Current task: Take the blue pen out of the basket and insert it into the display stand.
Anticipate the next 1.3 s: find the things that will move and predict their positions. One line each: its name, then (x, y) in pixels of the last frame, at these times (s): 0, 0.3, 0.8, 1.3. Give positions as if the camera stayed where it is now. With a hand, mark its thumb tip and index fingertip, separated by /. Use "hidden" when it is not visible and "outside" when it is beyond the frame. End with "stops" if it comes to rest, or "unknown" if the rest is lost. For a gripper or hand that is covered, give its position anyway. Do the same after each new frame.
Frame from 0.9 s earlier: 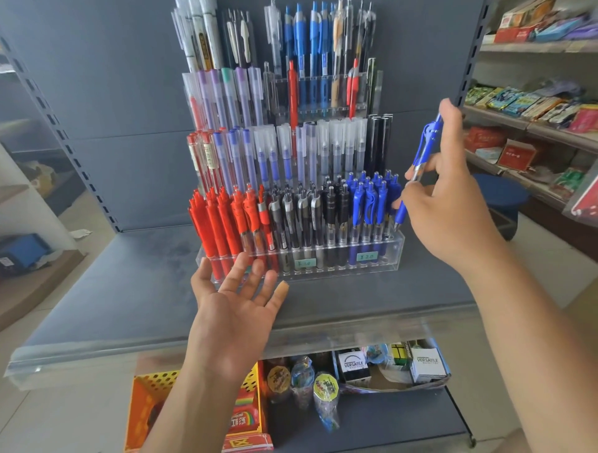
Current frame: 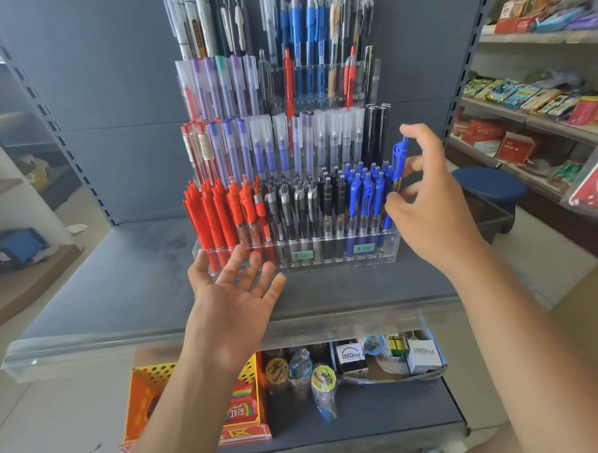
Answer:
blue retractable pen: (394, 187) (387, 203) (389, 207) (391, 212)
right hand: (393, 193)/(397, 129) (390, 195)/(381, 154) (389, 198)/(385, 165) (391, 220)/(396, 160)

